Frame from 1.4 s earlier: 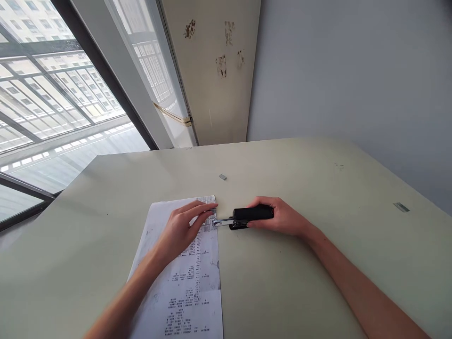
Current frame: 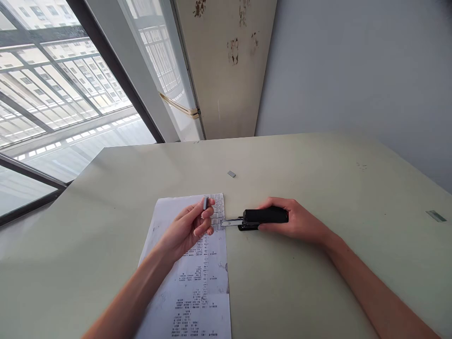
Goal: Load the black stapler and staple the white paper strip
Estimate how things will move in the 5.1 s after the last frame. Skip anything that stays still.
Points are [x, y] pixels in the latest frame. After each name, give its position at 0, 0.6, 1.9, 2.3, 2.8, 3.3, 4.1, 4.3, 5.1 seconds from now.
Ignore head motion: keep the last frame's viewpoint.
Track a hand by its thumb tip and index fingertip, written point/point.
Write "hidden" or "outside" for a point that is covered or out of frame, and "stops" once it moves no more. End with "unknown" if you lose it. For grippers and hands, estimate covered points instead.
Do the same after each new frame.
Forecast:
black stapler: [263, 218] [264, 219] [265, 219] [265, 218] [265, 218] [265, 218] [265, 220] [268, 222] [257, 241]
silver staple strip: [206, 202] [209, 202] [216, 212] [219, 213] [226, 222] [227, 221] [229, 225] hidden hidden
left hand: [209, 199]/[214, 208] [207, 201]/[215, 198] [218, 214]/[224, 212] [218, 216]/[226, 210] [228, 225]/[232, 220] [230, 224]/[231, 220] [225, 229]/[229, 223] [229, 238]/[230, 231] [242, 248]/[235, 245]
right hand: [259, 229]/[259, 219] [259, 229]/[258, 219] [258, 228]/[259, 219] [259, 228]/[260, 219] [260, 228]/[260, 218] [259, 228]/[260, 218] [260, 229]/[260, 219] [262, 233]/[260, 223] [253, 254]/[255, 244]

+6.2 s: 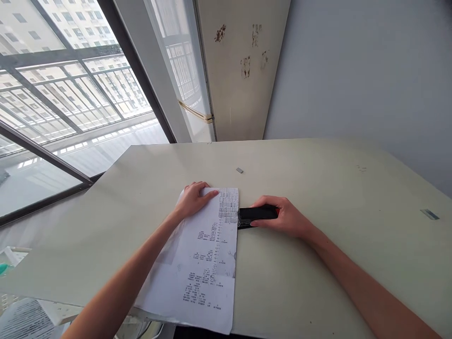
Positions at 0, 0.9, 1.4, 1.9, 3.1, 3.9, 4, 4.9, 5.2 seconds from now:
white printed paper: [199, 251] [208, 258] [210, 258] [211, 257] stops
left hand: [218, 190]/[211, 195] [228, 264]/[240, 233] [234, 265]/[244, 238] stops
right hand: [252, 224]/[252, 214] [252, 191]/[245, 192] [245, 197]/[240, 193] [246, 197]/[240, 194] [245, 200]/[241, 197] stops

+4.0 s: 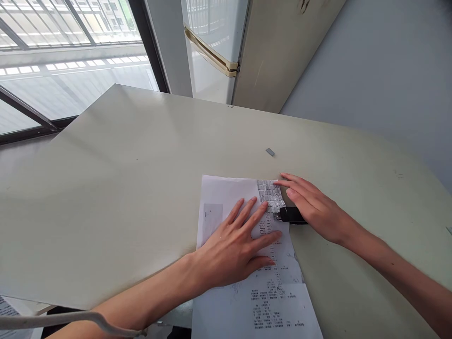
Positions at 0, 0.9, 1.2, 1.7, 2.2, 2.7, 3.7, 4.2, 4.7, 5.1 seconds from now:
black stapler: [294, 215] [292, 215] [292, 216] [288, 217] [277, 215] [300, 217] [301, 149] [251, 181] [257, 185] [254, 188]
white printed paper: [249, 256] [250, 255] [250, 256] [250, 256] [247, 253] [236, 260] [289, 250] [355, 220] [395, 223] [381, 226]
left hand: [272, 263]/[282, 235] [273, 263]/[280, 234] [274, 263]/[280, 234] [273, 263]/[280, 234] [271, 260]/[281, 233] [257, 261]/[272, 237] [307, 155]/[294, 136] [259, 188]/[246, 172] [262, 197]/[257, 173] [239, 197]/[231, 187]
right hand: [290, 189]/[274, 184] [289, 188]/[274, 182] [289, 188]/[274, 182] [287, 189]/[274, 183] [279, 191]/[269, 179] [306, 206]/[290, 188] [315, 282]/[304, 253] [349, 239]/[351, 212] [367, 229]/[359, 206] [284, 175]/[271, 172]

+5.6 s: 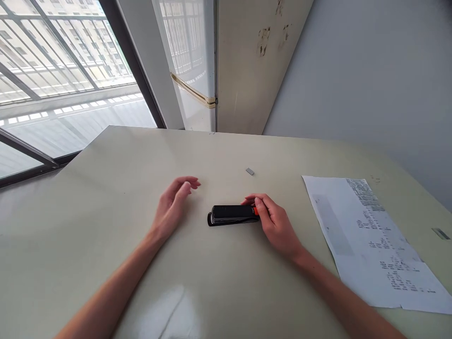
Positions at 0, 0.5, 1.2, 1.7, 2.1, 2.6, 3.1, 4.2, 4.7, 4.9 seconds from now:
black stapler: [234, 215] [234, 214] [236, 220] [235, 237] [243, 230] [243, 219] [245, 209] [213, 169] stops
silver staple strip: hidden hidden hidden hidden hidden hidden hidden [291, 221] [438, 235] [440, 238]
left hand: [187, 182]/[197, 184] [158, 170]/[173, 180] [184, 177]/[194, 190] [196, 192]/[202, 195] [186, 192]/[195, 196] [211, 220]/[225, 205] [189, 196]/[194, 192] [195, 197]/[217, 197] [195, 191]/[207, 187] [199, 193]/[209, 188]
right hand: [257, 199]/[245, 203] [257, 200]/[245, 203] [236, 226]/[238, 219] [238, 221]/[230, 234] [247, 218]/[237, 229] [248, 214]/[242, 209] [245, 214]/[250, 205] [294, 225]/[292, 220] [441, 238]/[439, 240] [406, 228]/[401, 218]

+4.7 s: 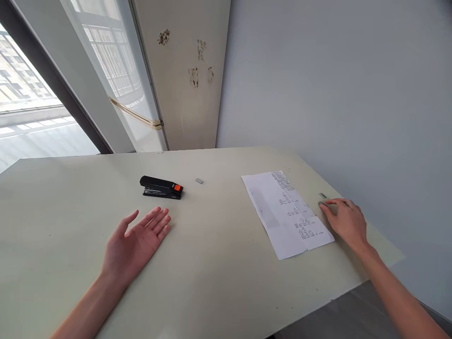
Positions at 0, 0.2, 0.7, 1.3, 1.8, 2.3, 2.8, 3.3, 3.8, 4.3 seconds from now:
white printed paper: [284, 211] [284, 211] [284, 211] [284, 211] [282, 214] [201, 274] [172, 288] [146, 290] stops
left hand: [142, 215]/[155, 209] [146, 216]/[156, 209] [144, 219]/[152, 213] [136, 219]/[142, 213] [139, 218]/[145, 213] [176, 242]/[178, 232] [174, 240]/[174, 231] [169, 237]/[167, 226] [163, 229]/[163, 222] [163, 228]/[162, 222]
right hand: [323, 204]/[326, 206] [304, 203]/[302, 197] [195, 206]/[192, 196] [188, 207]/[188, 190] [290, 224]/[286, 206] [241, 277]/[234, 246] [210, 295]/[196, 273] [216, 216]/[212, 220] [217, 212]/[215, 217] [217, 213]/[214, 218]

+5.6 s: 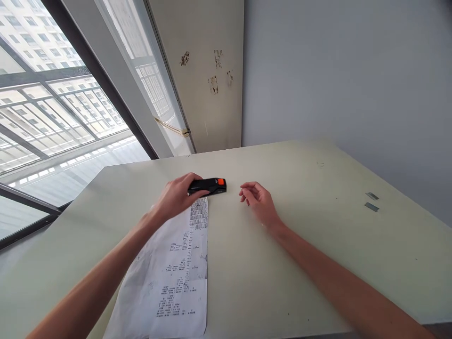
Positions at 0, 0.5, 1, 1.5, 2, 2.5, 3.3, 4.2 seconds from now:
black stapler: [207, 186] [250, 217] [246, 218] [242, 218] [242, 218] [250, 217] stops
short silver staple strip: [218, 180] [218, 180] [218, 180] [218, 180] [218, 180] [218, 180] [216, 193] [224, 217]
left hand: [208, 191]/[200, 185] [249, 223]/[243, 208] [230, 228]/[229, 219] [228, 227]/[226, 220] [225, 222]/[224, 220] [215, 204]/[214, 201] [216, 194]/[217, 192] [220, 217]/[224, 218]
right hand: [242, 189]/[241, 190] [249, 185]/[248, 186] [244, 190]/[242, 196] [244, 189]/[242, 201] [240, 225]/[237, 215] [243, 204]/[241, 210] stops

